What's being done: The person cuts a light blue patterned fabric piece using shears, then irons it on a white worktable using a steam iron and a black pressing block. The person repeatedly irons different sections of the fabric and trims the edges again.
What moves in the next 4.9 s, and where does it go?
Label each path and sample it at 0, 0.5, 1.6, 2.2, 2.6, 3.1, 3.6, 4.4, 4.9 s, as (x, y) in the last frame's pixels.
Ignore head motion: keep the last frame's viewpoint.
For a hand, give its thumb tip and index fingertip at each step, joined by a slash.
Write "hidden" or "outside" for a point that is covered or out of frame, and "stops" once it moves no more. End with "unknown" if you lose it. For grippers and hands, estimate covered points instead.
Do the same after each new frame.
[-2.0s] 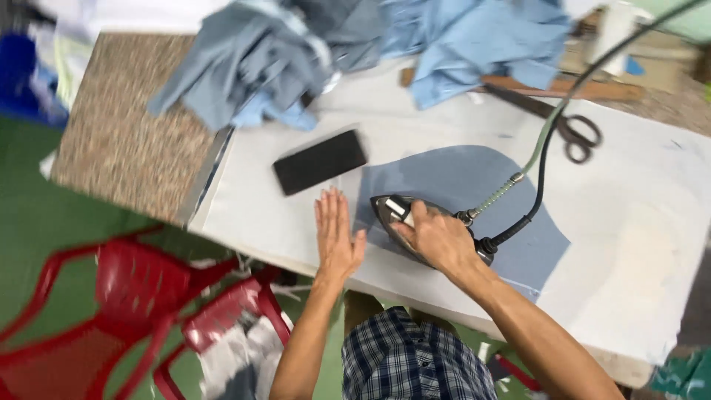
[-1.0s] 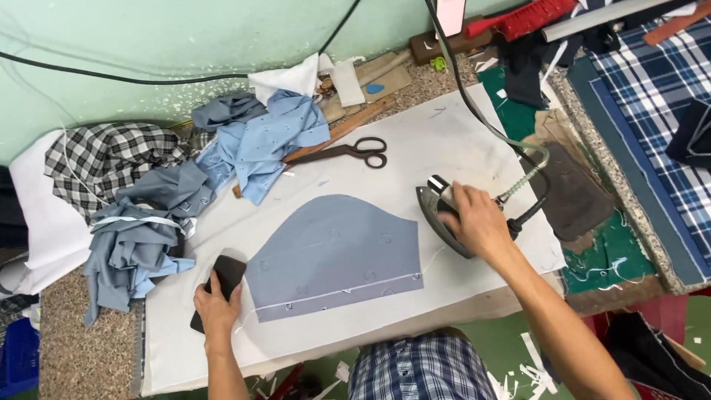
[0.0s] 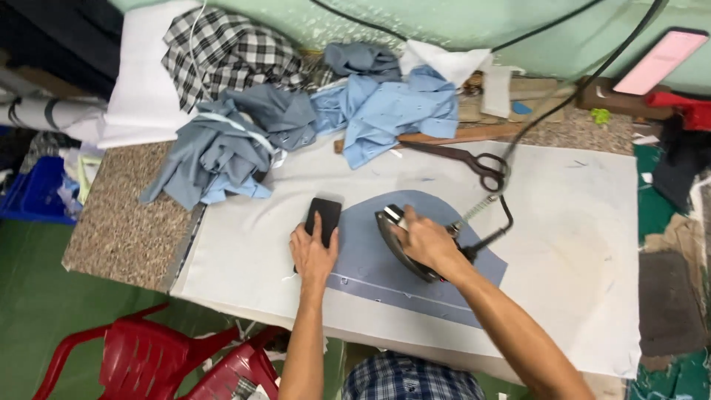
steam iron: (417, 244) (438, 218) (602, 306) (586, 268) (586, 272) (586, 272) (574, 264) (581, 269) (575, 311)
black pressing block: (320, 230) (319, 230) (565, 202) stops
light blue patterned sleeve piece: (409, 258) (409, 258) (409, 258) (409, 258) (403, 253) (429, 257) stops
left hand: (336, 231)/(317, 215) (338, 233)/(317, 216) (553, 247)/(548, 220) (355, 288)/(350, 277) (322, 277)/(305, 278) (399, 268)/(400, 266) (486, 330)/(483, 321) (467, 299)/(461, 285) (468, 295)/(463, 280)
right hand: (393, 233)/(407, 214) (421, 190)/(438, 196) (600, 286)/(614, 287) (599, 296)/(605, 269) (420, 334)/(433, 305) (517, 296)/(522, 286) (573, 250)/(604, 229) (578, 246)/(592, 242) (589, 310)/(615, 301)

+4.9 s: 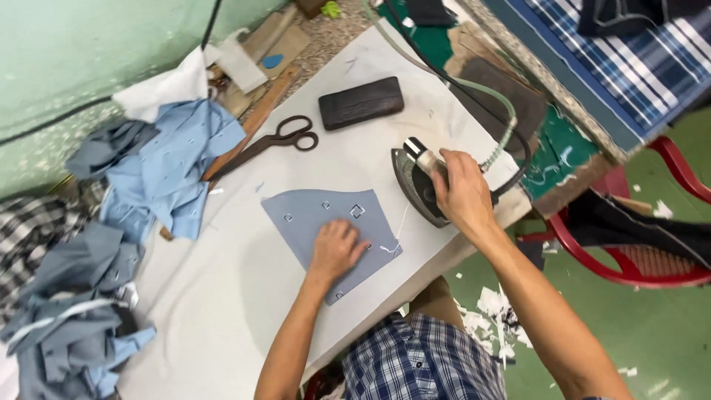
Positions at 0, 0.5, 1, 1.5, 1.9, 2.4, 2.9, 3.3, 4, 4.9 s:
steam iron: (431, 184) (429, 188) (370, 233) (381, 222) (397, 218) (435, 180) (432, 156) stops
left hand: (366, 242)/(354, 234) (359, 249)/(350, 237) (327, 228)/(313, 210) (329, 227)/(308, 207) (330, 229)/(309, 208) (329, 224)/(306, 207) (372, 234)/(363, 231) (368, 240)/(360, 233) (438, 265)/(431, 245) (387, 241)/(379, 233)
right hand: (432, 179)/(441, 154) (433, 192)/(438, 160) (351, 222)/(365, 205) (358, 205)/(377, 204) (374, 200)/(393, 201) (410, 168)/(427, 163) (460, 190)/(446, 154) (434, 173)/(424, 134) (412, 153)/(418, 125) (412, 154)/(419, 126)

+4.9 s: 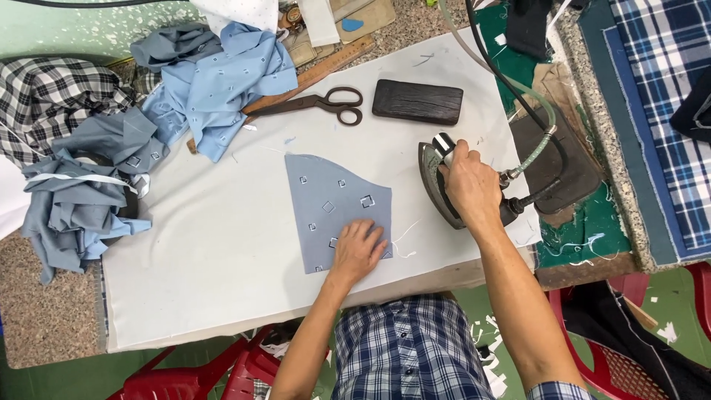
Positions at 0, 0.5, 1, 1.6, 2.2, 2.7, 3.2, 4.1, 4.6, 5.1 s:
steam iron: (457, 183) (454, 186) (455, 187) (310, 203) (297, 183) (277, 167) (280, 229) (275, 247) (289, 175) (450, 182)
left hand: (384, 242)/(380, 231) (386, 241)/(382, 228) (312, 265)/(306, 254) (274, 233)/(250, 218) (265, 219)/(246, 201) (234, 166)/(230, 147) (274, 196)/(286, 170) (237, 190)/(223, 163) (261, 195)/(244, 167) (410, 122)/(406, 90)
right hand: (443, 172)/(462, 149) (440, 173)/(460, 150) (440, 163)/(465, 153) (290, 193)/(309, 183) (314, 208)/(303, 170) (259, 153)/(280, 153) (265, 209)/(285, 214) (261, 226)/(283, 234) (271, 160)/(291, 160) (428, 170)/(449, 167)

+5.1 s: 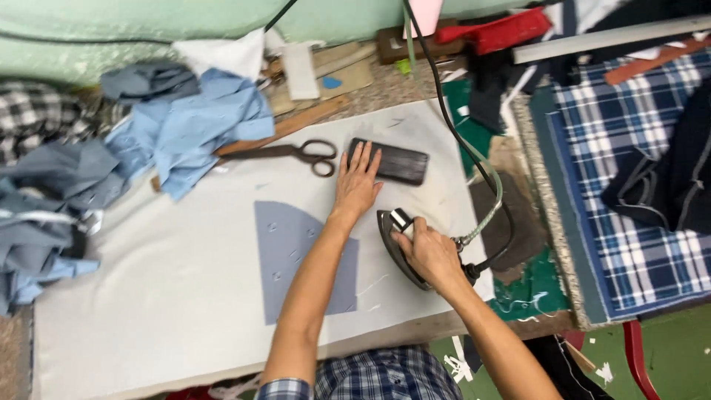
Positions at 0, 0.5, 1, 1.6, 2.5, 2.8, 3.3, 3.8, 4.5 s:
steam iron: (416, 249) (430, 255) (310, 266) (261, 227) (423, 282) (423, 262) (403, 196) (403, 226) (403, 226)
black pressing block: (388, 162) (380, 178) (261, 332) (256, 300) (366, 214) (405, 164) stops
left hand: (381, 182)/(378, 153) (388, 201)/(379, 172) (277, 352)/(254, 336) (271, 316)/(250, 298) (369, 237)/(369, 217) (356, 222)/(354, 201) (282, 300)/(263, 283) (365, 317)/(352, 283) (247, 266)/(224, 249)
right hand: (396, 236)/(414, 233) (416, 246)/(430, 229) (278, 280)/(291, 263) (214, 231)/(237, 220) (409, 267)/(425, 270) (405, 250)/(421, 250) (379, 178)/(400, 175) (410, 258)/(407, 232) (311, 167)/(304, 155)

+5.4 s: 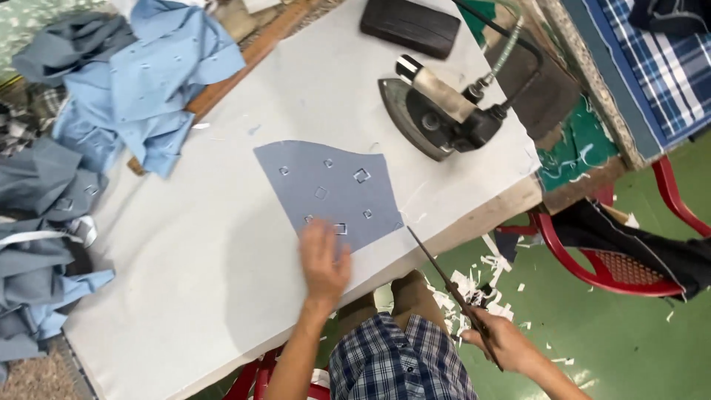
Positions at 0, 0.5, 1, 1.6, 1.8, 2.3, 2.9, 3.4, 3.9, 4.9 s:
large dark tailor's shears: (452, 289) (426, 291) (418, 277) (413, 266) (413, 266) (414, 265) (408, 256) (413, 259) (404, 240) (400, 227)
left hand: (342, 245)/(331, 227) (391, 242)/(386, 220) (390, 231)/(390, 226) stops
right hand: (461, 333)/(457, 316) (445, 330)/(429, 329) (428, 318)/(416, 313) (417, 305)/(413, 304) (414, 304)/(415, 308) (420, 302)/(420, 311) (407, 292)/(409, 300) (420, 295)/(410, 296) (408, 277)/(408, 285) (398, 259)/(395, 267)

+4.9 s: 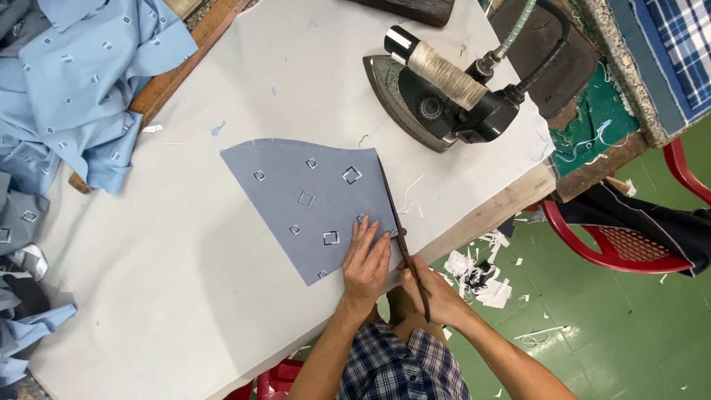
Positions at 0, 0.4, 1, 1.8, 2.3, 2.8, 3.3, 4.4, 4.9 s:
large dark tailor's shears: (401, 233) (397, 226) (472, 249) (397, 36) (397, 36) (446, 141) (476, 154) (458, 164) (455, 166)
thin blue fabric trimming: hidden hidden (401, 189) (394, 172) (480, 139) stops
left hand: (387, 240)/(388, 233) (387, 241)/(389, 233) (391, 243)/(387, 235) (417, 211)/(407, 203) (542, 175)/(532, 160) (389, 216)/(387, 215) (373, 201)/(368, 190) (387, 205)/(374, 211) (387, 205)/(375, 209)
right hand: (402, 272)/(398, 277) (394, 263)/(395, 273) (475, 304)/(488, 276) (466, 43)/(446, 7) (455, 31)/(446, 4) (490, 168)/(471, 135) (522, 187)/(499, 177) (505, 178)/(500, 187) (501, 182)/(492, 189)

